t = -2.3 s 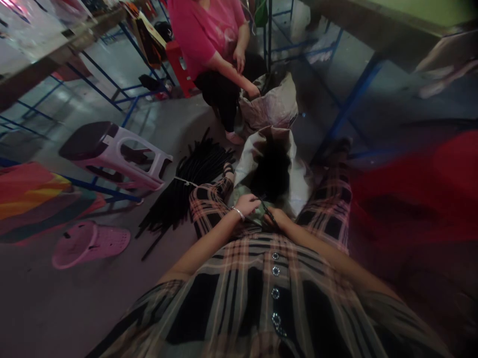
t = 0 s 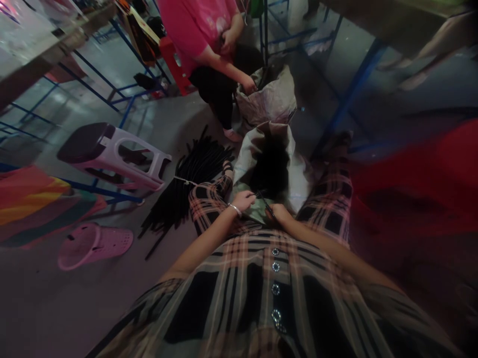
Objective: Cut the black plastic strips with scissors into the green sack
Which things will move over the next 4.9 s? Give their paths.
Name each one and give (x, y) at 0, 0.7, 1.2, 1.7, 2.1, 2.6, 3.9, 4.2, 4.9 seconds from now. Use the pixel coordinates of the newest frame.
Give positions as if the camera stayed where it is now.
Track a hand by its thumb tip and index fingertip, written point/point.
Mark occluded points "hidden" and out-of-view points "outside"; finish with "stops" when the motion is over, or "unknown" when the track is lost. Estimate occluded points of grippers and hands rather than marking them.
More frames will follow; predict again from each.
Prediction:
left hand: (255, 197)/(256, 197) (255, 195)/(256, 197) (259, 197)/(259, 199) (254, 197)/(255, 197) (254, 196)/(254, 195) (259, 198)/(258, 198) (256, 194)/(253, 195) (263, 196)/(258, 196) (264, 193)/(260, 194)

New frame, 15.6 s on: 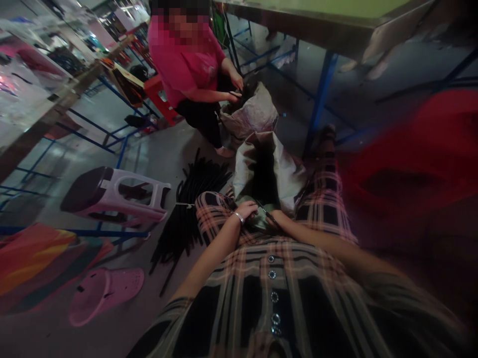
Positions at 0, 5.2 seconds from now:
long black plastic strip: (258, 205) (177, 277)

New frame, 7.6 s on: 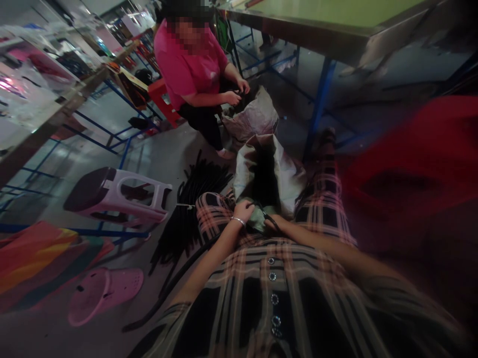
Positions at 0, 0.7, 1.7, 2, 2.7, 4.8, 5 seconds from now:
long black plastic strip: (178, 274) (184, 265) (178, 271) (178, 269) (182, 261) (186, 271) (186, 270)

